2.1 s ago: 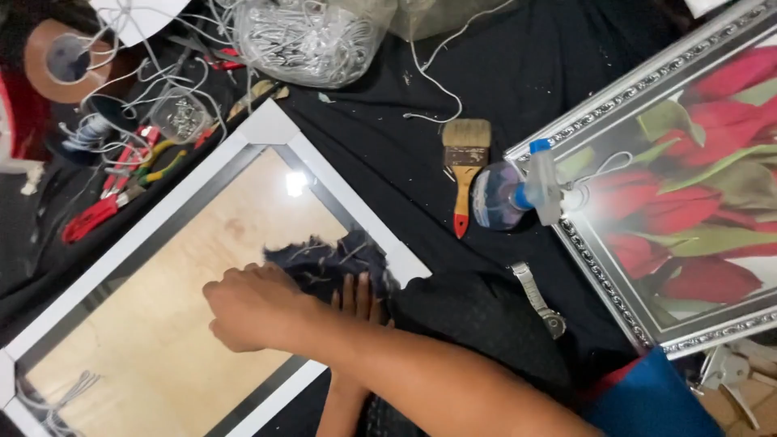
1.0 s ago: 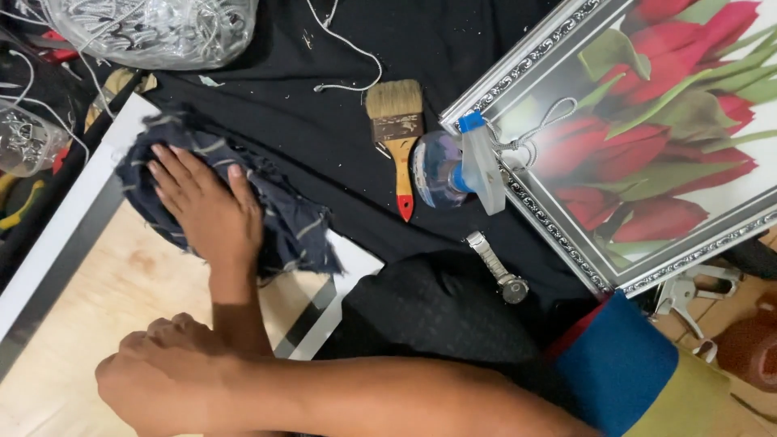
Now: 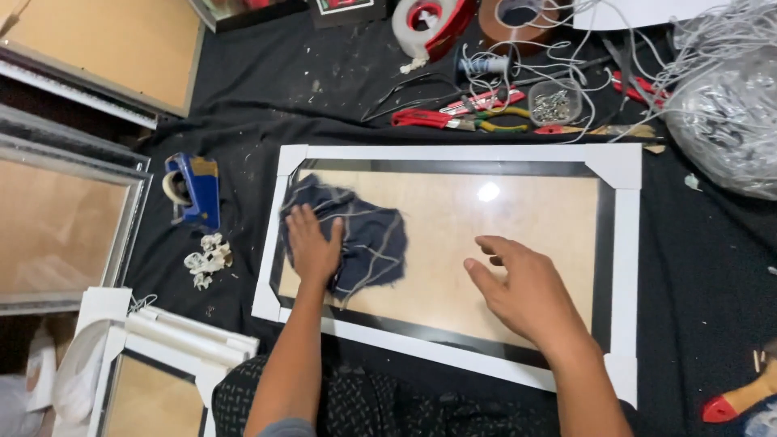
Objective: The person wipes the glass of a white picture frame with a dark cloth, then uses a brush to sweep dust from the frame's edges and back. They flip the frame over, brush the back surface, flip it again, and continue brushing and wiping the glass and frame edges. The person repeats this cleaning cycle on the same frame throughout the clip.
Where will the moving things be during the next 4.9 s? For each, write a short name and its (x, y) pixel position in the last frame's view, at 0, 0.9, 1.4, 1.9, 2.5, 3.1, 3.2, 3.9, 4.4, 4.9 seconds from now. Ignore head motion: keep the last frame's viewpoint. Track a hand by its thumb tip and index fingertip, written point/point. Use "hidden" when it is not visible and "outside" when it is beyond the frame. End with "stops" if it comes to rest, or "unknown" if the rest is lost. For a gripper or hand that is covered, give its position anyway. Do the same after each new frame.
dark blue checked cloth: (346, 237) (387, 276) (375, 282) (474, 301) (601, 254) (392, 291) (402, 295) (211, 214) (213, 229) (213, 229)
paintbrush with red-tipped handle: (753, 388) (753, 388) (753, 388) (753, 388) (753, 388) (753, 388) (753, 388) outside (679, 291) (491, 364)
left hand: (355, 224)/(326, 201) (382, 270)/(341, 255) (379, 269)/(334, 268) (518, 317)/(491, 264) (661, 263)/(664, 213) (411, 316)/(387, 272) (408, 317)/(376, 273) (208, 240)/(193, 281) (192, 252)/(210, 250) (140, 287)/(184, 258)
right hand: (471, 265)/(477, 243) (488, 264)/(502, 251) (484, 270)/(499, 251) (514, 266)/(518, 250) (518, 232)/(511, 220) (687, 265)/(717, 264) (700, 299)/(717, 309) (749, 333)/outside (754, 329)/(731, 309) (529, 345)/(553, 350)

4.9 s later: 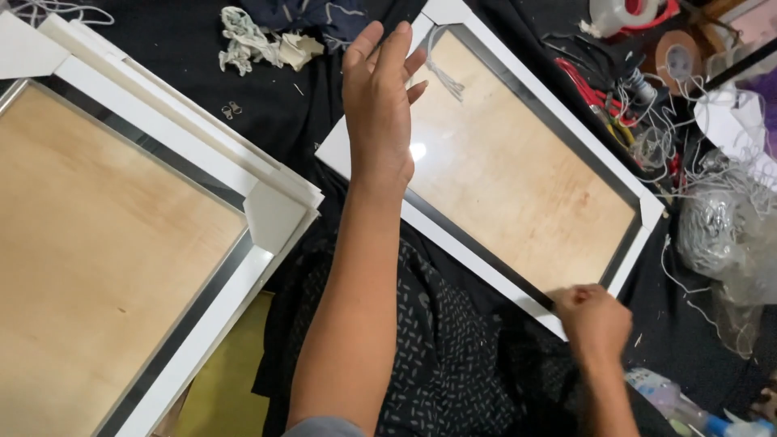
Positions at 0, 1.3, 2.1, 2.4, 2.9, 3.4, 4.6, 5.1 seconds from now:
paintbrush with red-tipped handle: (563, 297) (360, 69) outside outside (663, 189) outside (628, 274) (621, 297)
left hand: (396, 34)/(375, 26) (283, 34)/(297, 30) (304, 31)/(316, 28) (319, 27)/(333, 23) (340, 32)/(351, 28) (321, 29)/(331, 26) (386, 29)/(389, 31) (390, 33)/(392, 31)
right hand: (579, 293)/(577, 300) (403, 122)/(392, 117) outside (515, 13)/(510, 25) (673, 189)/(675, 217) (522, 16)/(518, 34) (646, 303)/(637, 311) (632, 316)/(620, 316)

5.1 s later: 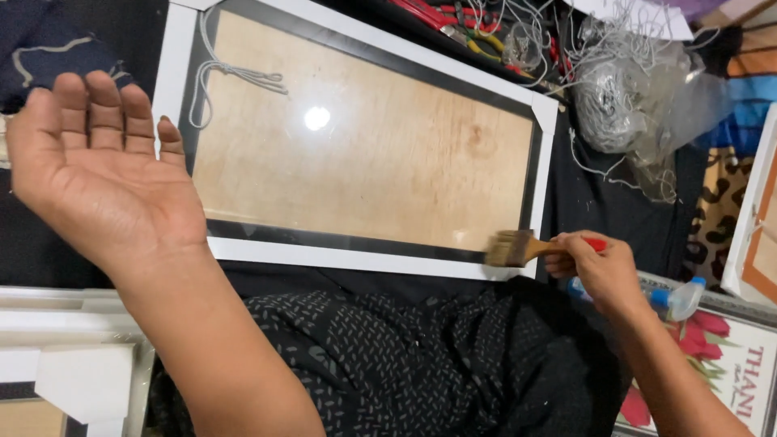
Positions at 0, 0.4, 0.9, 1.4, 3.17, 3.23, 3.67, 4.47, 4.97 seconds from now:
paintbrush with red-tipped handle: (534, 248) (501, 265) (413, 254) (247, 231) (577, 127) (546, 112) (583, 144) (494, 129) (267, 197)
left hand: (50, 110)/(77, 90) outside/(26, 95) outside outside outside outside outside outside outside
right hand: (558, 242)/(549, 245) (513, 257)/(505, 269) (421, 243)/(439, 271) (271, 215)/(272, 228) (592, 95)/(589, 116) (560, 88)/(560, 109) (583, 120)/(579, 143) (505, 114)/(502, 123) (315, 185)/(314, 193)

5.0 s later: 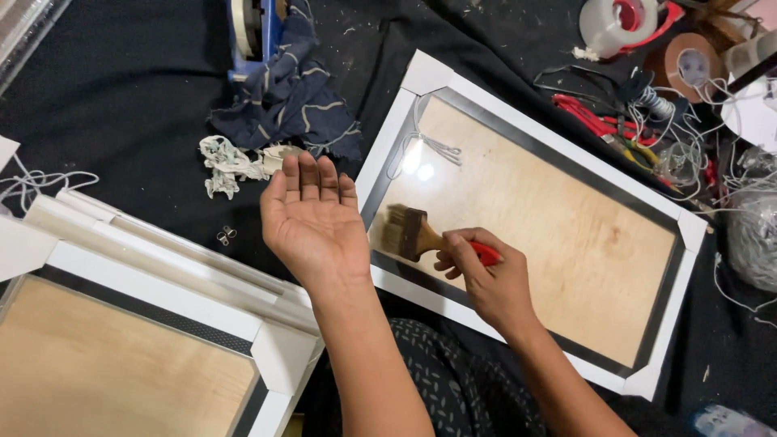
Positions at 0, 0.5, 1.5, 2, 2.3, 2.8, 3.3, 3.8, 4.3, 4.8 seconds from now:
white picture frame: (528, 228) (528, 228) (528, 228) (528, 228) (528, 228) (525, 249) (502, 242) (529, 253) (755, 282) (595, 266)
paintbrush with red-tipped handle: (427, 239) (421, 274) (764, 426) (740, 371) (700, 310) (707, 352) stops
left hand: (278, 180)/(289, 164) (349, 148)/(352, 138) (593, 389)/(557, 349) (611, 433)/(537, 406) outside/(503, 393) (419, 210)/(377, 174) (366, 166)/(323, 154) (409, 145)/(379, 188) (327, 128)/outside (243, 152)/(294, 125)
right hand: (471, 240)/(466, 245) (447, 283)/(446, 279) outside/(733, 419) (733, 382)/(716, 350) (687, 313)/(687, 297) (684, 301)/(680, 289) (653, 303)/(657, 301) (674, 295)/(652, 311) outside (765, 368)/(738, 321)

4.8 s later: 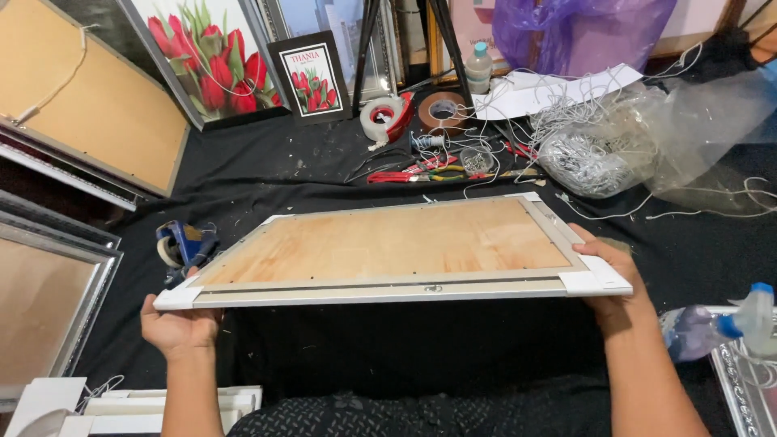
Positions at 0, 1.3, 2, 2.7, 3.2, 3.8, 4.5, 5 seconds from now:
white picture frame: (395, 249) (400, 261) (388, 263) stops
paintbrush with red-tipped handle: (605, 258) (605, 258) (609, 263) (535, 326) (380, 335) (321, 339) (258, 331) (368, 326)
left hand: (150, 295)/(186, 273) (254, 303)/(259, 325) (303, 304)/(276, 297) (282, 324)/(262, 299) (292, 369)/(239, 320) (300, 371)/(242, 317) (286, 373)/(238, 318) (300, 376)/(247, 316)
right hand: (576, 242)/(550, 222) (528, 270)/(548, 253) (600, 286)/(624, 276) (549, 310)/(550, 308) (390, 331)/(393, 328) (328, 330)/(344, 334) (277, 320)/(296, 322) (383, 313)/(389, 313)

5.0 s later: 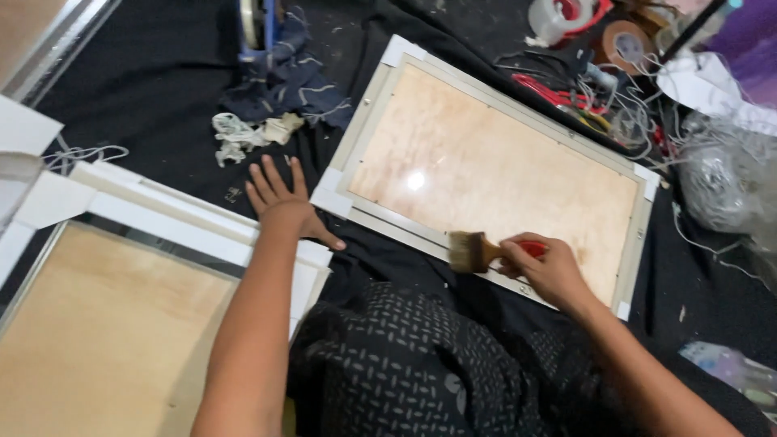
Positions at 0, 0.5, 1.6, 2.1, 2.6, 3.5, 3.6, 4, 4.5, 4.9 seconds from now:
paintbrush with red-tipped handle: (488, 251) (594, 291) (654, 258) (673, 220) (696, 173) (619, 131) (595, 117) (578, 110) (550, 105) (547, 107)
left hand: (339, 254)/(293, 160) (329, 253)/(282, 161) (561, 323)/(551, 265) (554, 317)/(557, 260) (556, 317)/(561, 259) (553, 317)/(556, 260) (551, 317)/(554, 259) (562, 314)/(553, 267) (604, 312)/(553, 283) (389, 257)/(370, 223)
right hand: (500, 243)/(496, 243) (603, 289)/(596, 289) (659, 270)/(652, 264) (695, 202)/(690, 200) (698, 169)/(692, 175) (623, 139)/(621, 150) (613, 108)/(605, 120) (596, 93)/(589, 106) (553, 95)/(552, 106) (553, 87)/(549, 100)

